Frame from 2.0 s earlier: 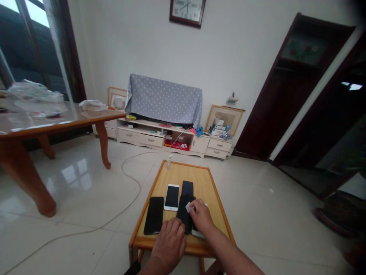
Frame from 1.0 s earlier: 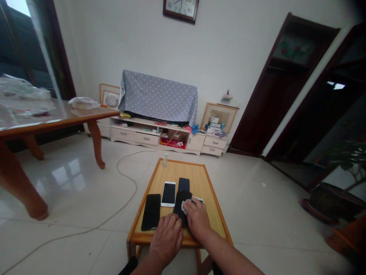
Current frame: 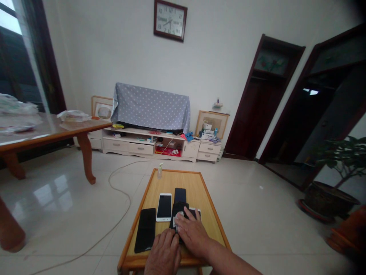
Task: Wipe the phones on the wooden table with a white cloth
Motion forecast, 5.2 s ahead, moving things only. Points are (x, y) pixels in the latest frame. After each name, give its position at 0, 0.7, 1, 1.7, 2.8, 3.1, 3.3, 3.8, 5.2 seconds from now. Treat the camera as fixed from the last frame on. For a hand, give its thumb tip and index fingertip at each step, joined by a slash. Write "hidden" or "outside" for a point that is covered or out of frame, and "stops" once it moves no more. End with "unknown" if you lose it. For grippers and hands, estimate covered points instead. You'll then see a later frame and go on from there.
small white cloth: (178, 218) (181, 205) (177, 205) (174, 219) (174, 202) (178, 213) (180, 214) (180, 218) (177, 209)
right hand: (182, 224)/(175, 216) (183, 213)/(178, 205) (178, 212)/(174, 204) (179, 222)/(173, 215) (175, 206)/(174, 199) (182, 220)/(178, 211) (185, 220)/(180, 212) (184, 225)/(178, 217) (181, 214)/(177, 208)

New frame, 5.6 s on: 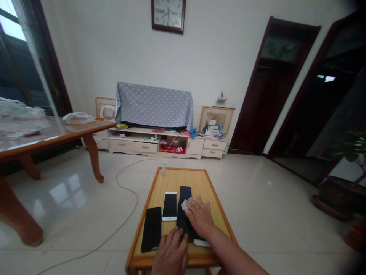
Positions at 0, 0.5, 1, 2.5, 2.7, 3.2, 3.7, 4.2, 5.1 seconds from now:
small white cloth: (185, 205) (185, 209) (182, 219) (179, 220) (178, 219) (181, 221) (184, 203) (185, 215) (177, 216)
right hand: (188, 210)/(186, 203) (189, 214)/(185, 207) (188, 227)/(181, 219) (183, 226)/(178, 218) (183, 225)/(177, 218) (185, 228)/(181, 219) (187, 208)/(185, 201) (190, 220)/(186, 212) (182, 220)/(177, 213)

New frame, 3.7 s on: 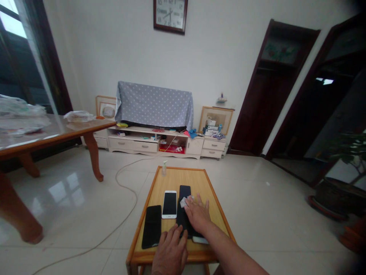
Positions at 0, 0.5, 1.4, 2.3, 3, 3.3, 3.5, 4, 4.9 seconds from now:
small white cloth: (184, 202) (185, 213) (178, 213) (185, 211) (175, 203) (179, 200) (180, 200) (182, 208) (185, 208)
right hand: (187, 206)/(185, 200) (190, 218)/(186, 210) (182, 218)/(177, 211) (189, 217)/(186, 210) (178, 206)/(177, 200) (180, 205)/(181, 198) (181, 206)/(180, 199) (185, 215)/(182, 207) (189, 213)/(186, 207)

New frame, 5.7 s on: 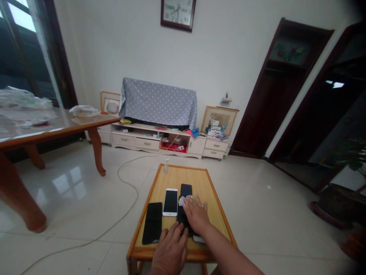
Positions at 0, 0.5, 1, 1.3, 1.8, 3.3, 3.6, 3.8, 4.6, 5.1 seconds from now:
small white cloth: (182, 201) (176, 214) (183, 218) (187, 206) (190, 215) (193, 211) (194, 199) (196, 215) (212, 217) (223, 221)
black smartphone: (184, 215) (183, 213) (185, 213) (186, 215) (191, 214) (193, 208) (193, 211) (195, 209) (203, 214) (209, 218)
left hand: (184, 244)/(189, 231) (185, 245)/(188, 231) (183, 245)/(188, 232) (185, 244)/(191, 231) (187, 243)/(193, 231) (192, 236)/(196, 226) (191, 236)/(197, 226) (192, 236)/(197, 228) (200, 237)/(203, 226) (219, 252)/(222, 241)
right hand: (185, 205)/(184, 199) (181, 217)/(176, 212) (186, 228)/(182, 218) (190, 212)/(188, 205) (196, 221)/(190, 214) (196, 215)/(190, 207) (196, 205)/(193, 197) (199, 222)/(193, 213) (220, 220)/(213, 219) (230, 226)/(224, 225)

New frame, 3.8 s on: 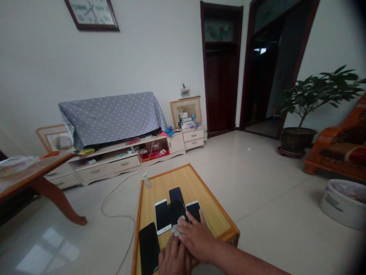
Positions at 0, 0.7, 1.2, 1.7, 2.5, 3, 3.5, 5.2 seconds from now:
small white cloth: (177, 228) (196, 218) (206, 217) (203, 229) (188, 219) (193, 218) (195, 221) hidden
black smartphone: (179, 218) (186, 220) (191, 223) (185, 222) (181, 220) (183, 225) (186, 227) hidden
left hand: (183, 250)/(186, 238) (189, 248)/(190, 233) (208, 253)/(209, 239) (210, 253)/(211, 240) (190, 231)/(173, 222) (190, 240)/(173, 227) (181, 238)/(168, 230) unknown
right hand: (182, 235)/(175, 227) (203, 217)/(198, 219) (214, 218)/(209, 220) (208, 230)/(201, 231) (192, 220)/(188, 222) (190, 221)/(189, 226) (195, 225)/(193, 228) unknown

